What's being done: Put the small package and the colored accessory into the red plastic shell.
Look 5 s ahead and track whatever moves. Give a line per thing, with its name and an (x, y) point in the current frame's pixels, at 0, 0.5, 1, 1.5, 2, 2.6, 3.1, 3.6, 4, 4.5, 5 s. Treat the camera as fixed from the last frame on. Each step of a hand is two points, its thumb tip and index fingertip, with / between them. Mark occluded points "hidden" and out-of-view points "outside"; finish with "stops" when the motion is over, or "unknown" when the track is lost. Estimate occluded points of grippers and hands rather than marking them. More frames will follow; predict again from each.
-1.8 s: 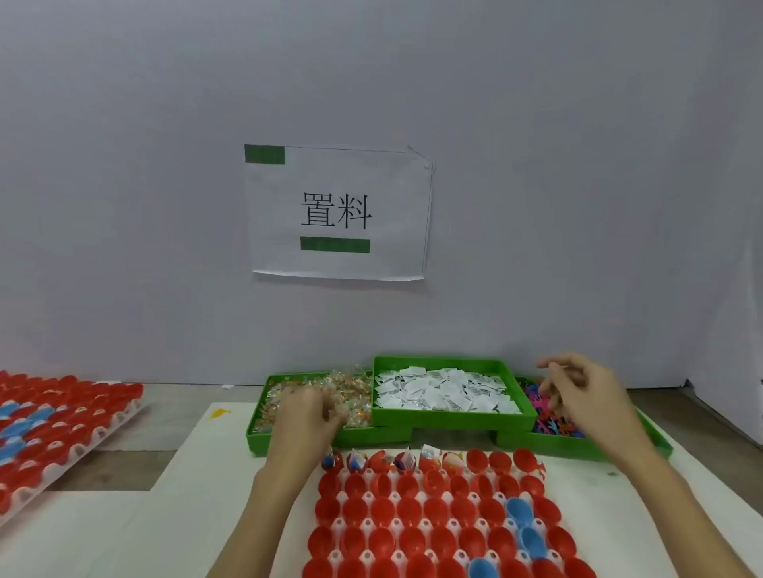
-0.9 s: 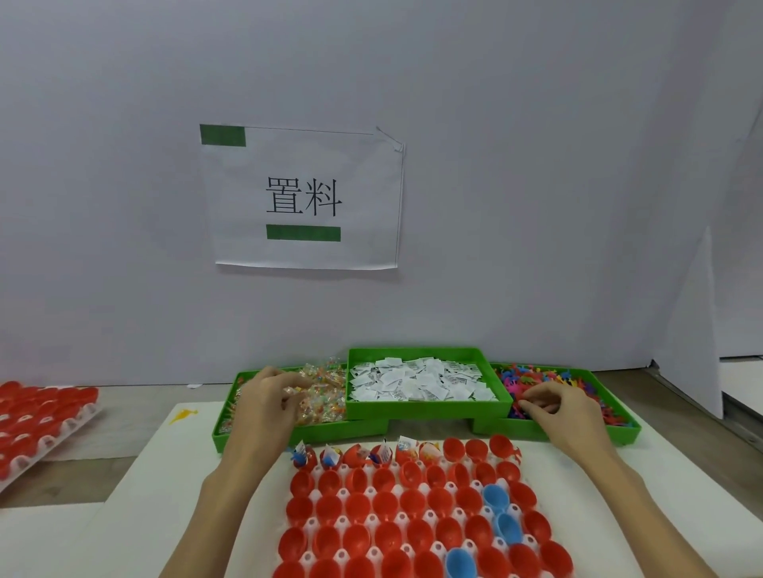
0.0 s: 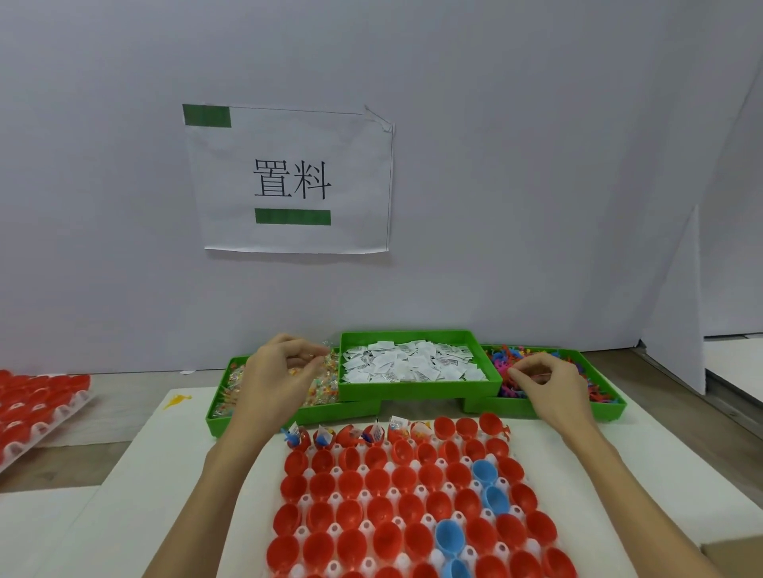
small red plastic accessory: hidden (459, 293) (418, 307) (361, 307) (350, 328) (375, 326) (401, 331) (420, 330) (425, 344) (441, 406) (445, 415)
small clear wrapped package: (327, 356) (395, 323) (385, 326) (375, 330) (365, 333) (384, 329) hidden hidden hidden hidden hidden
folded white paper slip: hidden hidden hidden hidden hidden (416, 314) (408, 322) (412, 322) (424, 338) (441, 403) (444, 411)
left hand: (322, 358)/(330, 351) (391, 318)/(386, 296) (413, 312)/(412, 299) (372, 318)/(369, 309) (363, 332)/(357, 327) (372, 327)/(376, 322) (399, 334)/(404, 323) (415, 335)/(405, 310) (427, 351)/(422, 338) (448, 405)/(444, 401) (447, 415)/(447, 410)
right hand: (508, 371)/(513, 371) (468, 295)/(457, 285) (423, 314)/(422, 299) (407, 301)/(390, 313) (420, 378)/(426, 372) (422, 314)/(418, 306) (410, 326)/(416, 319) (427, 328)/(415, 327) (428, 350)/(425, 335) (445, 408)/(442, 401) (446, 417)/(447, 411)

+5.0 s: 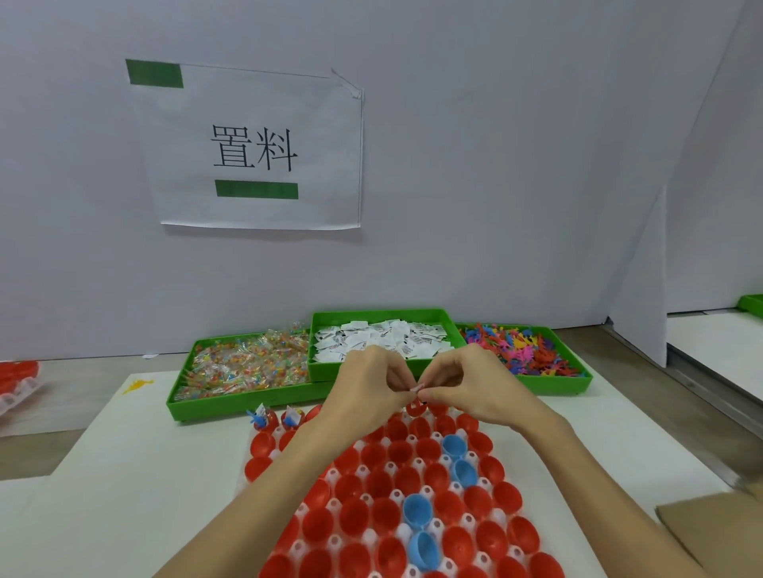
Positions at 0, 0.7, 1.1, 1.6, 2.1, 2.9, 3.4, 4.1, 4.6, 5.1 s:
small clear wrapped package: hidden hidden hidden hidden hidden hidden hidden (302, 346) (355, 372) (370, 359)
left hand: (417, 392)/(417, 387) (412, 394)/(416, 393) (406, 388)/(415, 391) (410, 391)/(416, 391) (273, 370)/(274, 381) (228, 368)/(233, 374) (274, 364)/(285, 359) (296, 342)/(299, 324) (347, 366)/(357, 357) (370, 353)/(366, 335)
right hand: (417, 394)/(417, 388) (416, 397)/(410, 397) (420, 401)/(412, 392) (419, 401)/(414, 396) (452, 358)/(451, 372) (488, 370)/(490, 398) (455, 343)/(446, 360) (479, 359)/(481, 347) (497, 339)/(499, 336) (444, 311)/(431, 297)

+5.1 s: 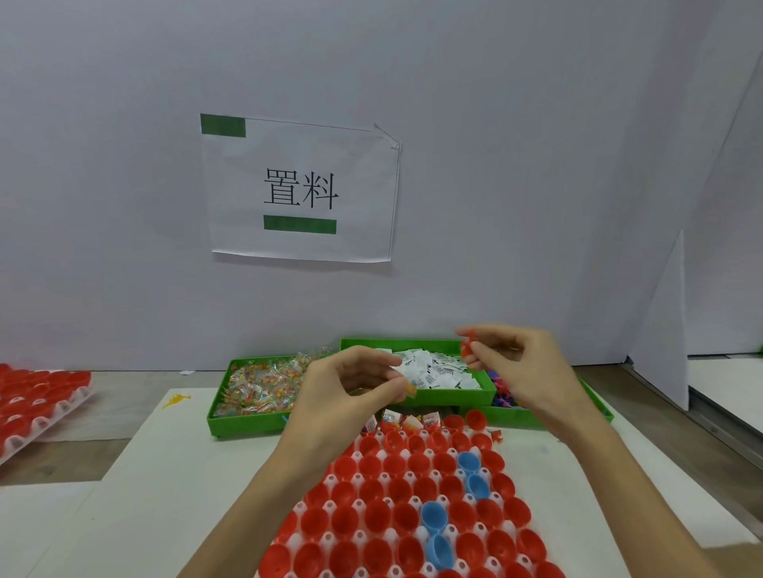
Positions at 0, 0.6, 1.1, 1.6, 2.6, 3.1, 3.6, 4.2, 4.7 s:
small red plastic accessory: (467, 346) (402, 358) (399, 355) (367, 347) (369, 361) (401, 374) (413, 366) (449, 390) (456, 409)
small clear wrapped package: (407, 387) (404, 374) (397, 373) (373, 356) (372, 368) hidden hidden hidden hidden
folded white paper slip: hidden hidden hidden hidden (413, 349) (402, 366) (409, 363) (445, 388) (456, 408)
left hand: (406, 381)/(403, 365) (400, 365)/(397, 340) (398, 368)/(398, 356) (371, 356)/(369, 352) (373, 367)/(370, 365) (404, 389)/(396, 378) (410, 381)/(404, 368) (452, 400)/(448, 386) (454, 414)/(455, 407)
right hand: (472, 345)/(460, 331) (415, 363)/(402, 360) (406, 371)/(402, 359) (410, 377)/(412, 364) (421, 342)/(419, 340) (407, 372)/(392, 355) (419, 369)/(411, 360) (450, 400)/(449, 391) (459, 421)/(456, 407)

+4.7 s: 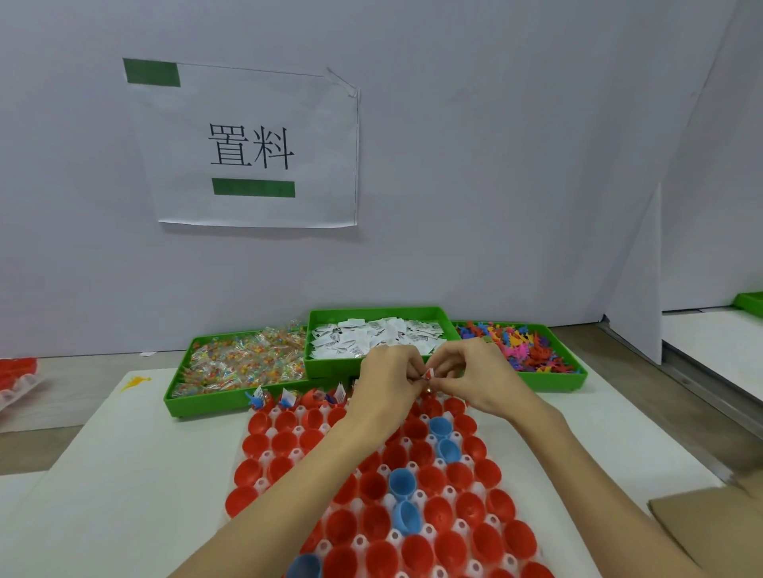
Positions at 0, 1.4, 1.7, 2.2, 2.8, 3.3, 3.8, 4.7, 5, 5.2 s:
small clear wrapped package: hidden hidden hidden hidden (273, 338) (303, 354) (346, 358) (361, 377) (364, 383) (365, 383)
folded white paper slip: hidden hidden hidden hidden hidden (367, 326) (362, 347) (352, 369) (356, 375) (356, 375)
left hand: (425, 380)/(426, 373) (427, 387)/(434, 385) (294, 315)/(298, 313) (263, 361)/(271, 362) (271, 346)/(267, 330) (305, 356)/(307, 343) (341, 353)/(341, 345) (360, 372)/(355, 371) (365, 380)/(359, 379) (366, 378)/(359, 379)
right hand: (430, 386)/(427, 373) (423, 376)/(420, 365) (421, 341)/(425, 357) (416, 339)/(414, 357) (374, 331)/(366, 327) (369, 321)/(374, 321) (367, 340)/(358, 333) (487, 357)/(472, 342) (478, 354)/(476, 348) (485, 346)/(483, 343)

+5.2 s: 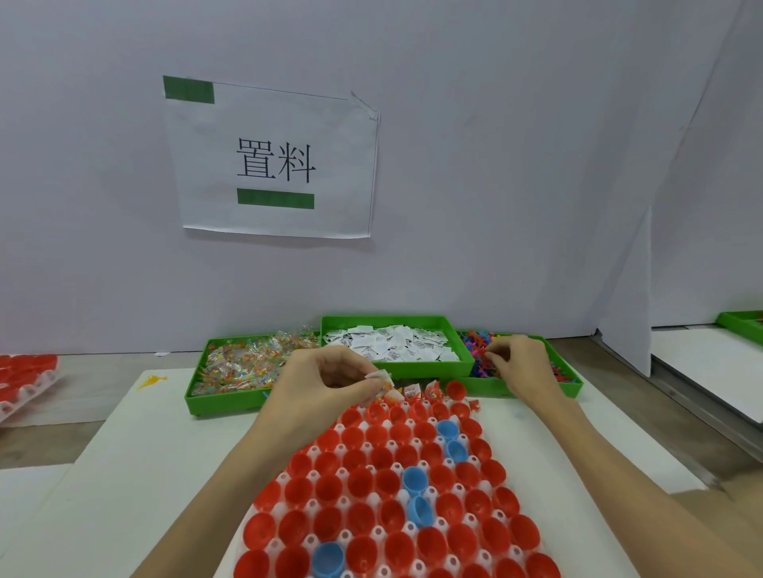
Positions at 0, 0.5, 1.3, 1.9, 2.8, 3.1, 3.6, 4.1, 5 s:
small clear wrapped package: (386, 384) (392, 372) (410, 363) (459, 377) hidden hidden hidden hidden hidden
folded white paper slip: (378, 377) (385, 366) (408, 357) (461, 373) (457, 385) (455, 388) (453, 392) (453, 393) hidden
small red plastic accessory: (489, 355) (425, 335) (404, 351) (461, 366) (458, 388) stops
left hand: (387, 380)/(381, 380) (391, 369)/(386, 366) (405, 362)/(398, 354) (451, 373)/(450, 361) (476, 422)/(471, 413) stops
right hand: (488, 355)/(486, 351) (427, 341)/(422, 327) (414, 355)/(400, 354) (459, 375)/(458, 370) (460, 390)/(460, 382) (460, 393)/(461, 387) (455, 387)/(454, 386) (454, 390)/(455, 390) (458, 387)/(451, 380)

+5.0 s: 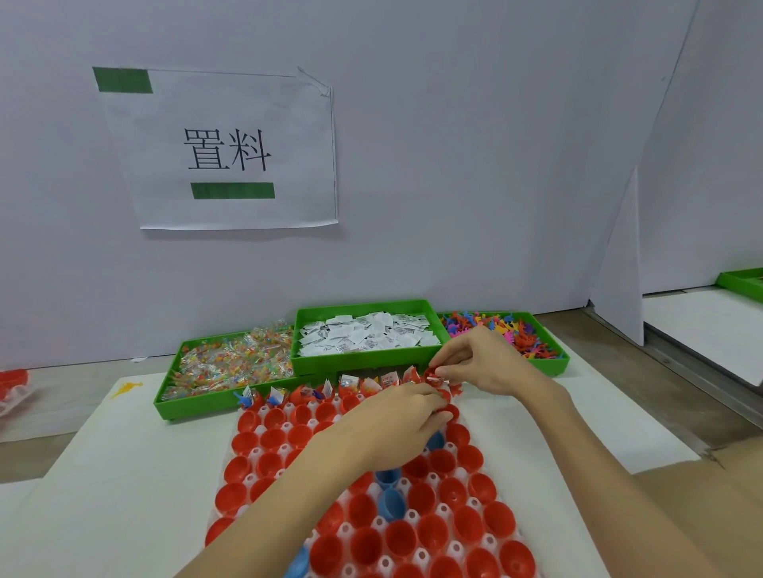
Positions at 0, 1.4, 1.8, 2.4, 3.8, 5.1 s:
small clear wrapped package: hidden hidden (226, 351) (233, 338) (332, 361) (295, 325)
folded white paper slip: hidden hidden hidden (394, 319) (335, 355) (290, 318)
left hand: (447, 406)/(447, 393) (237, 363)/(238, 362) (215, 363)/(222, 351) (231, 337)/(228, 332) (332, 354)/(331, 352) (289, 321)/(284, 322)
right hand: (436, 372)/(430, 365) (396, 341)/(388, 350) (389, 344)/(386, 338) (398, 320)/(402, 318) (337, 359)/(323, 355) (468, 343)/(463, 336)

